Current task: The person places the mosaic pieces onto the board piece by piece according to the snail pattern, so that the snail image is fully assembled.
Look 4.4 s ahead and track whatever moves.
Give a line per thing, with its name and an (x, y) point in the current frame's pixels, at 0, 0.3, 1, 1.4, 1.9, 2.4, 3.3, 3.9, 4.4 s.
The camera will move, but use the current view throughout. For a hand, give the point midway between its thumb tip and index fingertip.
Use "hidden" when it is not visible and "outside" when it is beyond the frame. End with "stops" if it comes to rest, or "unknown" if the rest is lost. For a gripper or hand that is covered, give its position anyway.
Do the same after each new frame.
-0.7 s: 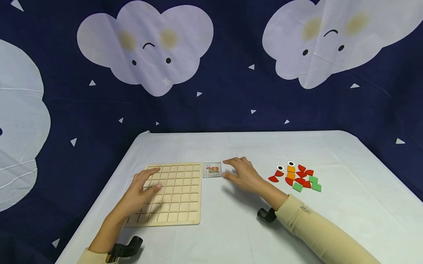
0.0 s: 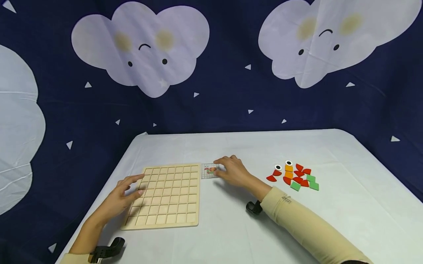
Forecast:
wooden grid board: (165, 195) (165, 195) (165, 195) (165, 195) (164, 194) (173, 194) (211, 192) (227, 190) (232, 189)
snail pattern card: (210, 171) (210, 171) (211, 171) (211, 170) (211, 170) (220, 170) (253, 168) (264, 167) (268, 166)
left hand: (143, 183) (140, 186) (136, 194) (136, 196) (135, 196) (144, 195) (181, 194) (196, 191) (200, 190)
right hand: (215, 168) (213, 168) (213, 170) (212, 170) (214, 172) (223, 172) (257, 170) (267, 168) (270, 167)

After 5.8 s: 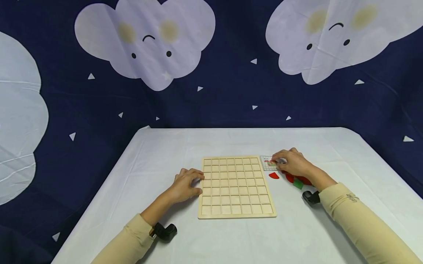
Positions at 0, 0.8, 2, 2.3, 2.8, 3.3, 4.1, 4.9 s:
red quarter-circle piece: (302, 171) (302, 171) (302, 171) (302, 170) (298, 167) (272, 165) (251, 170) (249, 172)
right hand: (275, 162) (290, 159) (302, 172) (302, 172) (297, 169) (273, 167) (250, 173) (249, 175)

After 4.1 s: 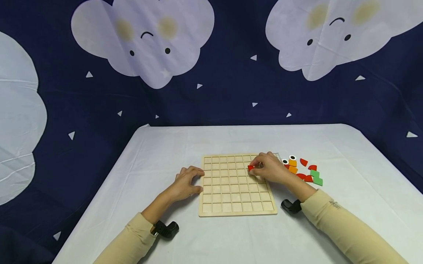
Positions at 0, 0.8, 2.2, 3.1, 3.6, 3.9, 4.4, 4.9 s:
red quarter-circle piece: (301, 176) (301, 176) (301, 176) (301, 176) (301, 176) (301, 176) (300, 179) (296, 190)
green square piece: (299, 181) (299, 181) (299, 181) (299, 181) (299, 181) (299, 181) (296, 184) (288, 187)
right hand: (251, 171) (249, 173) (285, 159) (304, 175) (302, 176) (305, 176) (304, 182) (301, 194)

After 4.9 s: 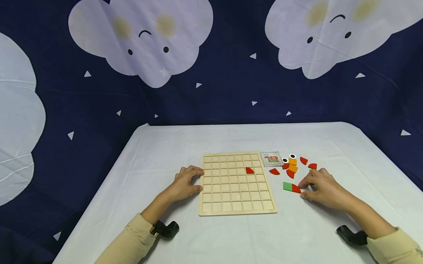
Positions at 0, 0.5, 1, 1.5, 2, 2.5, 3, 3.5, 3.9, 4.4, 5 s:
red quarter-circle piece: (296, 188) (292, 189) (289, 190) (288, 193) (284, 190) (260, 178) (252, 177) stops
right hand: (301, 193) (297, 190) (291, 192) (289, 196) (284, 193) (261, 180) (253, 178) (252, 179) (252, 179) (276, 166) (300, 169)

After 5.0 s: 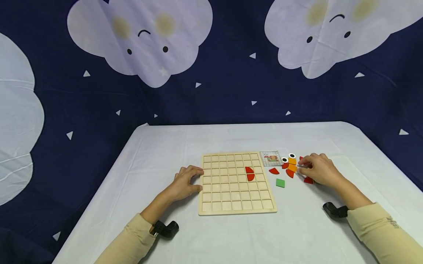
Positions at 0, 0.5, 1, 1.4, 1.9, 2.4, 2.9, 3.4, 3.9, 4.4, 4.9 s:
orange square piece: (292, 167) (292, 167) (292, 168) (285, 164) (253, 164) (240, 165) (241, 169) stops
right hand: (300, 168) (298, 170) (295, 169) (287, 166) (255, 165) (242, 167) (242, 170) (242, 171) (243, 169) (270, 159) (292, 161)

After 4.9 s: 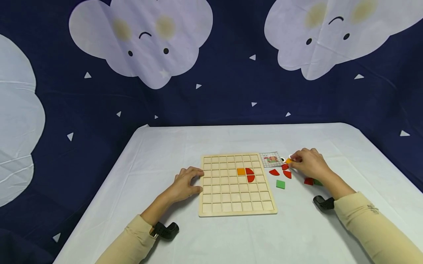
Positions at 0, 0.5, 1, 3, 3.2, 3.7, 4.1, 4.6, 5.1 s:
orange square piece: (289, 161) (290, 162) (289, 162) (242, 177) stops
right hand: (292, 162) (295, 165) (292, 162) (243, 179) (242, 179) (242, 180) (242, 181) (257, 169) (292, 157)

